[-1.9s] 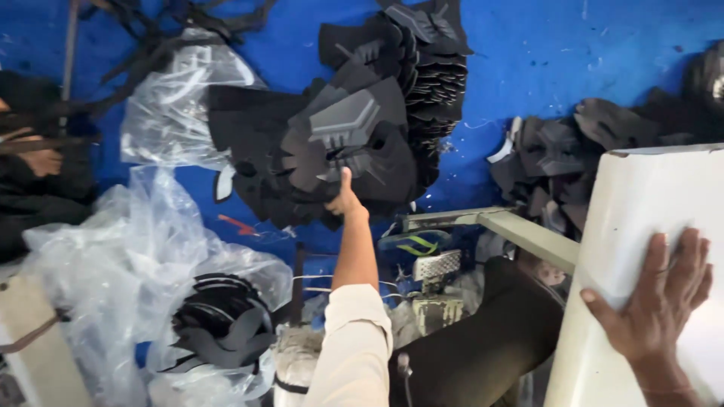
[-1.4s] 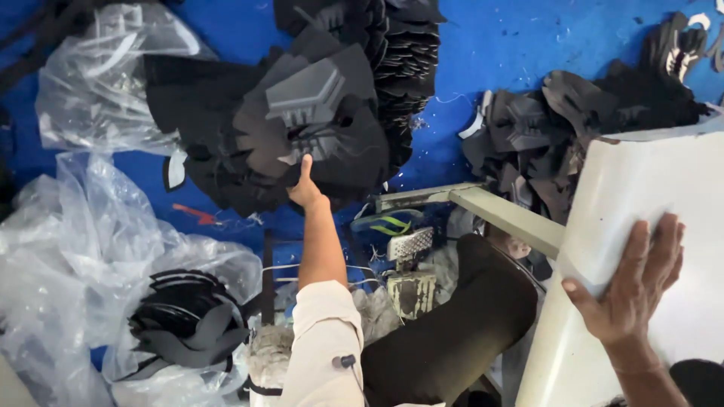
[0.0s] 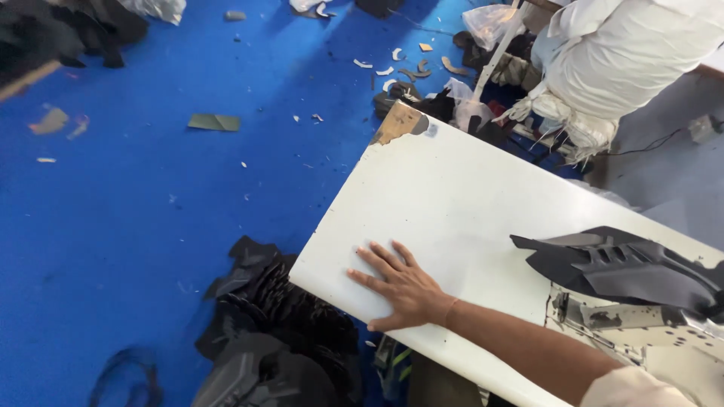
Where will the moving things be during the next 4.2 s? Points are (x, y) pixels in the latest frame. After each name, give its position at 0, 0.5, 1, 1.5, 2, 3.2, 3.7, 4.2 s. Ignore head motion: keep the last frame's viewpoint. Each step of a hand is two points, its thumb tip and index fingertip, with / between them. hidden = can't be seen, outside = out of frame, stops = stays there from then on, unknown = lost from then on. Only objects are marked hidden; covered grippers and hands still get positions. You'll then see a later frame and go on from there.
stack of black shoe uppers: hidden hidden outside outside outside (458, 397) outside outside
right hand: (368, 332)/(347, 271) outside/(376, 349) outside/(550, 364) outside/(614, 405) outside/(554, 406) outside/(498, 405) outside/(566, 387) outside

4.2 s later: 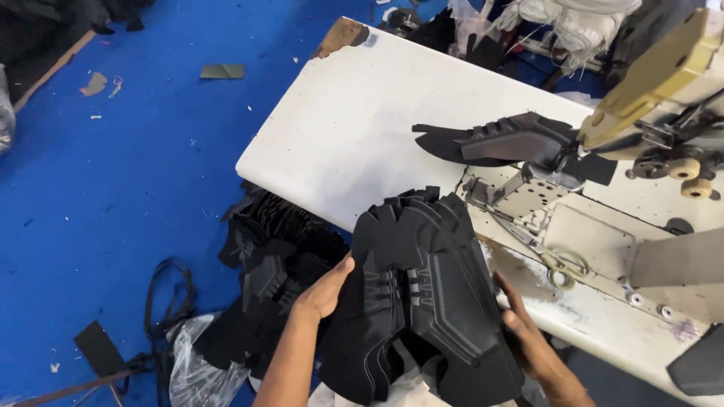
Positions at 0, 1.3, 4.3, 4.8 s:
stack of black shoe uppers: (419, 296) (350, 107) hidden hidden
left hand: (355, 259)/(367, 250) (316, 77)/(301, 66) (212, 313)/(205, 339) (225, 324)/(216, 335)
right hand: (507, 309)/(495, 275) (386, 107)/(400, 86) unknown

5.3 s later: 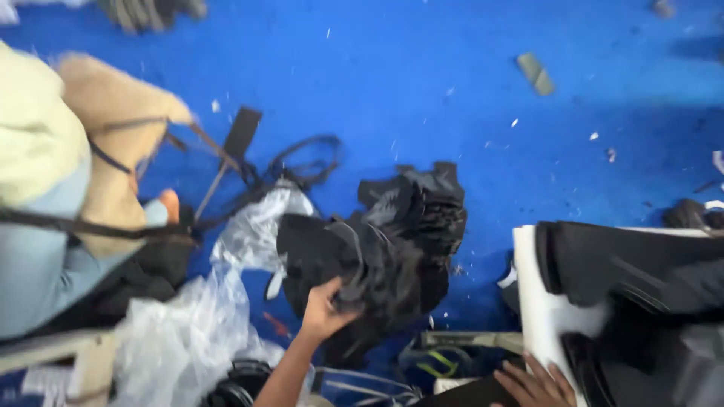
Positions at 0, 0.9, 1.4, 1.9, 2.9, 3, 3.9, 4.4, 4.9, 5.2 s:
stack of black shoe uppers: (371, 277) outside outside outside outside outside outside outside outside outside
left hand: (359, 311)/(352, 289) outside outside outside outside outside outside outside outside outside
right hand: (496, 395)/(500, 366) outside unknown

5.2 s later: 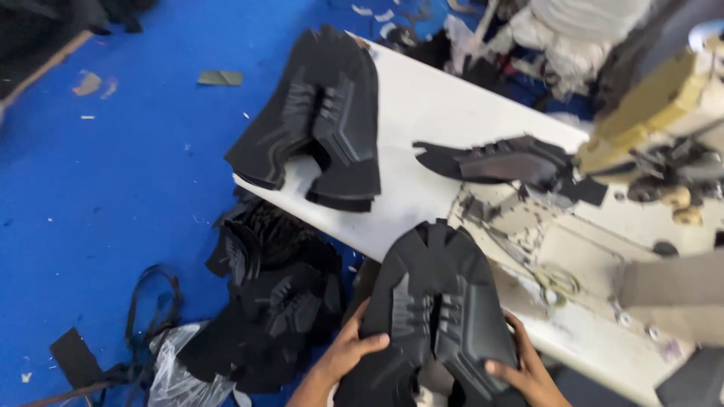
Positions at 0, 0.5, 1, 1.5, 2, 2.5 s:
stack of black shoe uppers: (432, 317) (336, 89) (334, 114) (322, 114) stops
left hand: (385, 337)/(381, 298) (266, 126)/(255, 82) (290, 98)/(292, 104) (249, 112)/(259, 111) unknown
right hand: (490, 361)/(501, 315) (411, 147)/(431, 81) (386, 127)/(388, 110) (423, 184)/(414, 173) (368, 295)/(352, 261) (341, 291)/(318, 273)

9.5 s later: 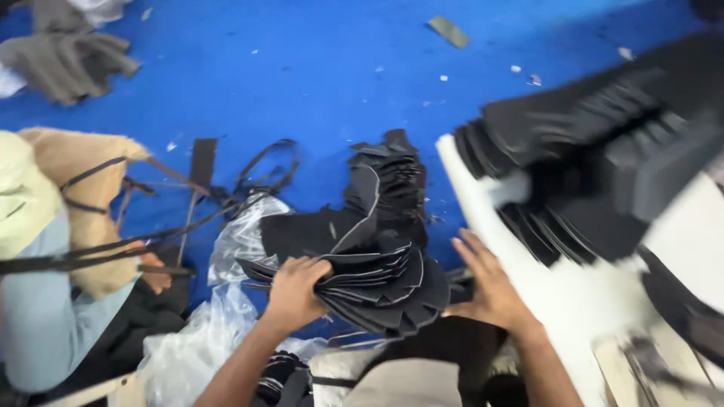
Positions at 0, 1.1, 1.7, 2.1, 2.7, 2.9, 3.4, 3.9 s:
stack of black shoe uppers: (362, 283) (505, 366) (588, 357) (577, 356) (516, 342) (521, 339) (518, 358) (535, 347)
left hand: (334, 300)/(325, 278) (470, 326)/(491, 289) (541, 322)/(538, 269) (541, 350)/(541, 309) (515, 285)/(502, 260) (517, 298)/(504, 264) (505, 335)/(521, 277) (514, 329)/(519, 277)
right hand: (446, 313)/(457, 241) outside/(592, 406) (671, 400)/(705, 329) (626, 361)/(661, 328) (570, 385)/(597, 355) (568, 371)/(613, 348) outside/(590, 389) outside/(594, 378)

